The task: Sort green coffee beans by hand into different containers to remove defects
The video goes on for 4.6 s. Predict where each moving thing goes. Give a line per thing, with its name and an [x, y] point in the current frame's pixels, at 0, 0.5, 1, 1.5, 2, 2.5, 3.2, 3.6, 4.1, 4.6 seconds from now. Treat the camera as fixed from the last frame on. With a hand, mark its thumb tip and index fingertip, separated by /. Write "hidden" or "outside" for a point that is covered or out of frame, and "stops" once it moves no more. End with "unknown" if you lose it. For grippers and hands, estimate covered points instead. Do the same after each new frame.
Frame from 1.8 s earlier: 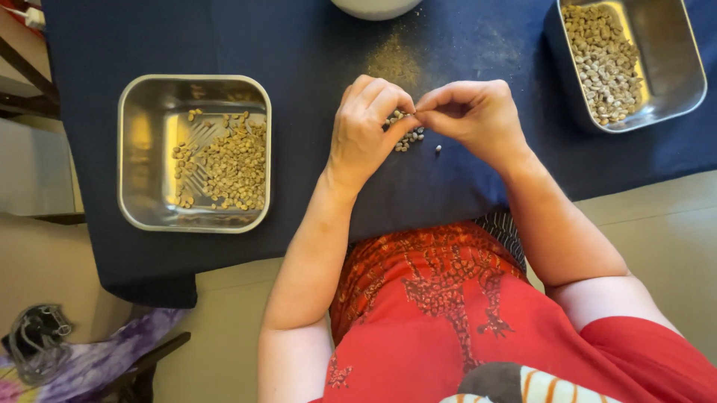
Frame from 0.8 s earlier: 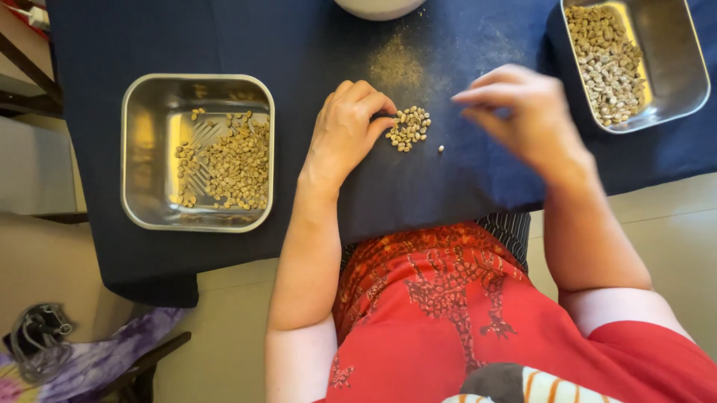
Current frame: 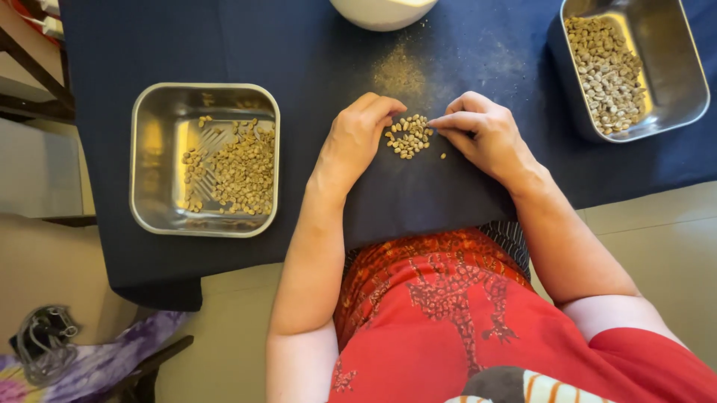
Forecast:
left hand: [394, 116]/[401, 113] [399, 124]/[405, 131] [401, 127]/[403, 127] [387, 123]/[395, 118] [381, 133]/[378, 127] [387, 136]/[383, 130] [395, 136]/[387, 124] [399, 142]/[386, 130] [380, 112]/[380, 107] [393, 128]/[388, 127]
right hand: [442, 128]/[437, 126] [439, 130]/[433, 130] [445, 128]/[438, 129] [452, 143]/[438, 147] [437, 152]/[442, 146] [442, 119]/[440, 112] [428, 127]/[421, 114] [417, 140]/[403, 127] [414, 140]/[405, 128] [428, 140]/[419, 140]

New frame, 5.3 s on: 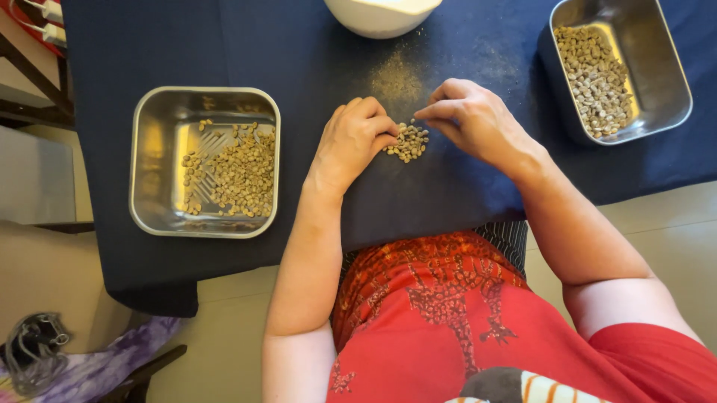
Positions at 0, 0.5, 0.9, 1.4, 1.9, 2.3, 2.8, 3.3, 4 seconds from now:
left hand: [397, 141]/[388, 138] [401, 127]/[390, 125] [394, 113]/[387, 116] [397, 120]/[388, 125] [392, 122]/[387, 123] [385, 119]/[382, 122] [391, 125]/[389, 118] [398, 135]/[396, 123] [407, 138]/[397, 129]
right hand: [426, 125]/[425, 120] [411, 135]/[416, 131] [407, 132]/[408, 128] [586, 46]/[577, 46] [606, 57]/[607, 47] [605, 70]/[605, 54] [420, 164]/[400, 126] [409, 136]/[405, 128] [415, 134]/[409, 133]

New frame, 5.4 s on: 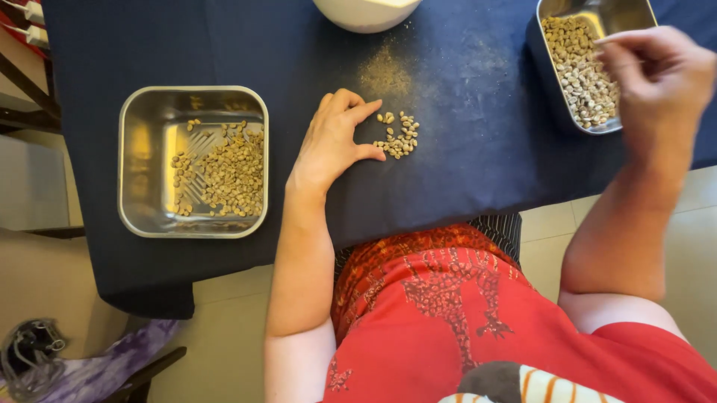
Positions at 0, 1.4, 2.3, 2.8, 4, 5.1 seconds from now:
handful of green coffee beans: [398, 137] [379, 134] [343, 145] [335, 155] hidden hidden
left hand: [384, 158]/[379, 101] [360, 95]/[364, 84] [323, 118]/[342, 95] [305, 134]/[326, 107] [217, 141]/[222, 121] [370, 105]/[371, 86]
right hand: [599, 43]/[601, 43] [385, 139]/[380, 123] [390, 104]/[387, 99] [406, 152]/[372, 141] [415, 115]/[396, 117] [425, 160]/[397, 150]

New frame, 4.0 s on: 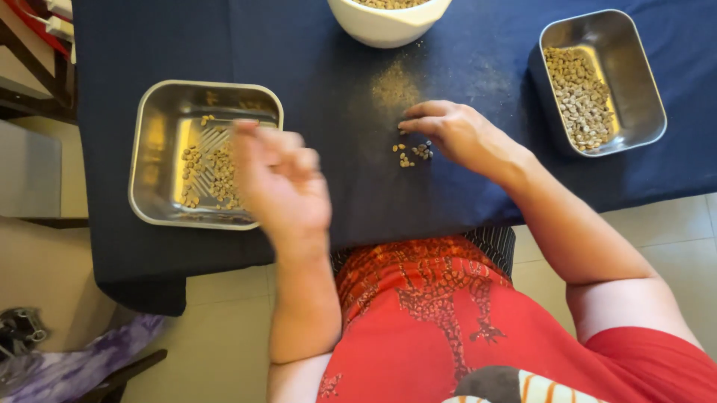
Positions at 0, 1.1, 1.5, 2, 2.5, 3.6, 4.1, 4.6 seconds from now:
left hand: [239, 137]/[246, 120] [386, 116]/[388, 99] [375, 102]/[382, 89] [360, 104]/[371, 93] [366, 98]/[386, 79] [318, 98]/[366, 64] [318, 101]/[368, 64] [304, 106]/[347, 67]
right hand: [425, 129]/[406, 130] [430, 173]/[405, 161] [426, 164]/[407, 152] [415, 163]/[411, 162] [366, 143]/[359, 144] [405, 151]/[407, 148] [582, 72]/[582, 67] [438, 167]/[407, 153]

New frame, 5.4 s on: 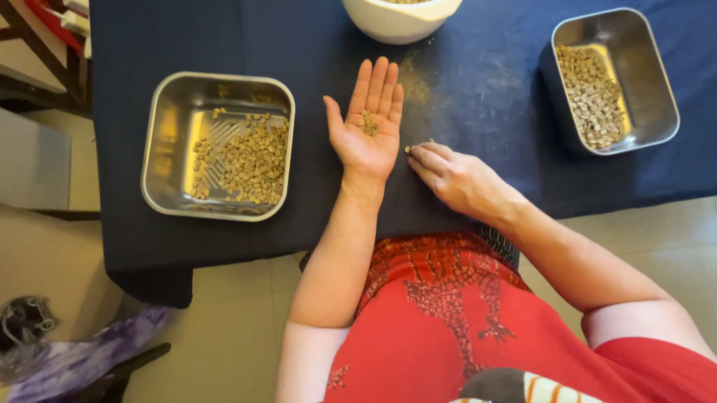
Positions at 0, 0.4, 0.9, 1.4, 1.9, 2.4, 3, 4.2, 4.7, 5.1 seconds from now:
handful of green coffee beans: [367, 123] [365, 123] [368, 126] [370, 126] [363, 125] [365, 125] [340, 131] [410, 164] [419, 175] [427, 169]
left hand: [325, 95]/[369, 63] [325, 96]/[367, 65] [334, 93]/[375, 70] [349, 92]/[375, 68] [331, 94]/[360, 66] [333, 95]/[363, 67] [310, 104]/[323, 72] [366, 126]/[429, 95] [377, 133]/[432, 110] [384, 129]/[444, 104]
right hand: [427, 171]/[410, 158] [435, 173]/[418, 165] [433, 164]/[436, 167] [430, 128]/[424, 124] [410, 162]/[391, 144] [432, 146]/[428, 147] [386, 139]/[382, 143] [450, 64]/[451, 58] [412, 163]/[417, 161] [447, 130]/[446, 137]

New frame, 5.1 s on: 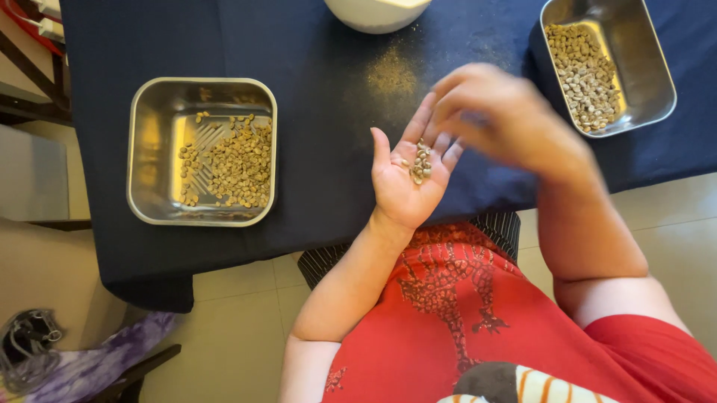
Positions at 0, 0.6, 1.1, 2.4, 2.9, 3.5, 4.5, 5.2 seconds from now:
white plastic mixing bowl: [376, 12] [376, 12] [376, 12] [376, 12] [376, 12] [376, 12] outside [378, 6]
left hand: [374, 124]/[435, 95] [378, 126]/[444, 96] [375, 126]/[442, 96] [385, 127]/[455, 101] [390, 130]/[447, 97] [379, 128]/[435, 110] [247, 113]/[259, 150] [271, 119]/[255, 106]
right hand: [437, 123]/[437, 131] [441, 163]/[443, 155] [414, 168]/[415, 170] [516, 94]/[519, 90] [504, 105]/[506, 101] [482, 98]/[483, 89] outside [428, 43]/outside

